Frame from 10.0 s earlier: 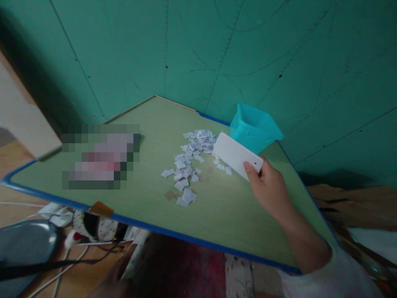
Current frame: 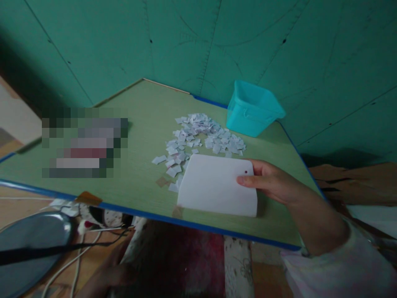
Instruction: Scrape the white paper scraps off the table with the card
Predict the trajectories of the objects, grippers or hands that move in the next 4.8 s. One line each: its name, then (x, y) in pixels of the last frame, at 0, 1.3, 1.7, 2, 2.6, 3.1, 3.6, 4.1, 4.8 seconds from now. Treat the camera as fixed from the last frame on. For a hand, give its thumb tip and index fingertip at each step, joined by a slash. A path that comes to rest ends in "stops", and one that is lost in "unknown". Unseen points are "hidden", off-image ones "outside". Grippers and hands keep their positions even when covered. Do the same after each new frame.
white plastic scraper card: (218, 185) (228, 213) (240, 248) (238, 252) (208, 281) (265, 177) (237, 185) (232, 196) (256, 186)
stained white and red dustpan: hidden hidden (181, 275) (179, 271) (164, 277) (177, 278) (176, 280) (178, 281) (181, 281)
right hand: (237, 181)/(225, 171) (244, 230)/(241, 227) (263, 277)/(242, 262) (263, 275)/(242, 263) outside/(220, 293) (281, 191)/(285, 179) (256, 191)/(255, 182) (251, 200)/(248, 189) (273, 205)/(274, 194)

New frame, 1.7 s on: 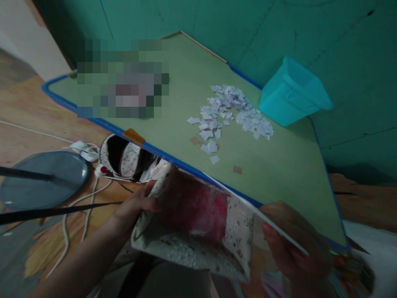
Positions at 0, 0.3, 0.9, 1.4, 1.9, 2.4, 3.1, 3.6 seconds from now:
white plastic scraper card: (254, 211) (250, 214) (222, 227) (288, 163) (260, 164) (254, 171) (284, 166) (267, 153)
stained white and red dustpan: (195, 219) (195, 216) (182, 217) (193, 220) (192, 222) (194, 222) (195, 223) (189, 223)
right hand: (267, 236)/(260, 218) (266, 236)/(258, 219) (252, 245)/(233, 235) (302, 178)/(309, 169) (279, 172)/(279, 164) (275, 176)/(272, 168) (297, 184)/(300, 176) (284, 167)/(288, 160)

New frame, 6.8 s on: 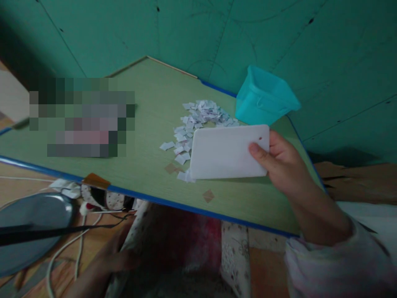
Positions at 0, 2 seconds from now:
white plastic scraper card: (230, 152) (248, 139)
stained white and red dustpan: (185, 252) (187, 235)
right hand: (254, 143)/(250, 131) (263, 135)/(262, 127)

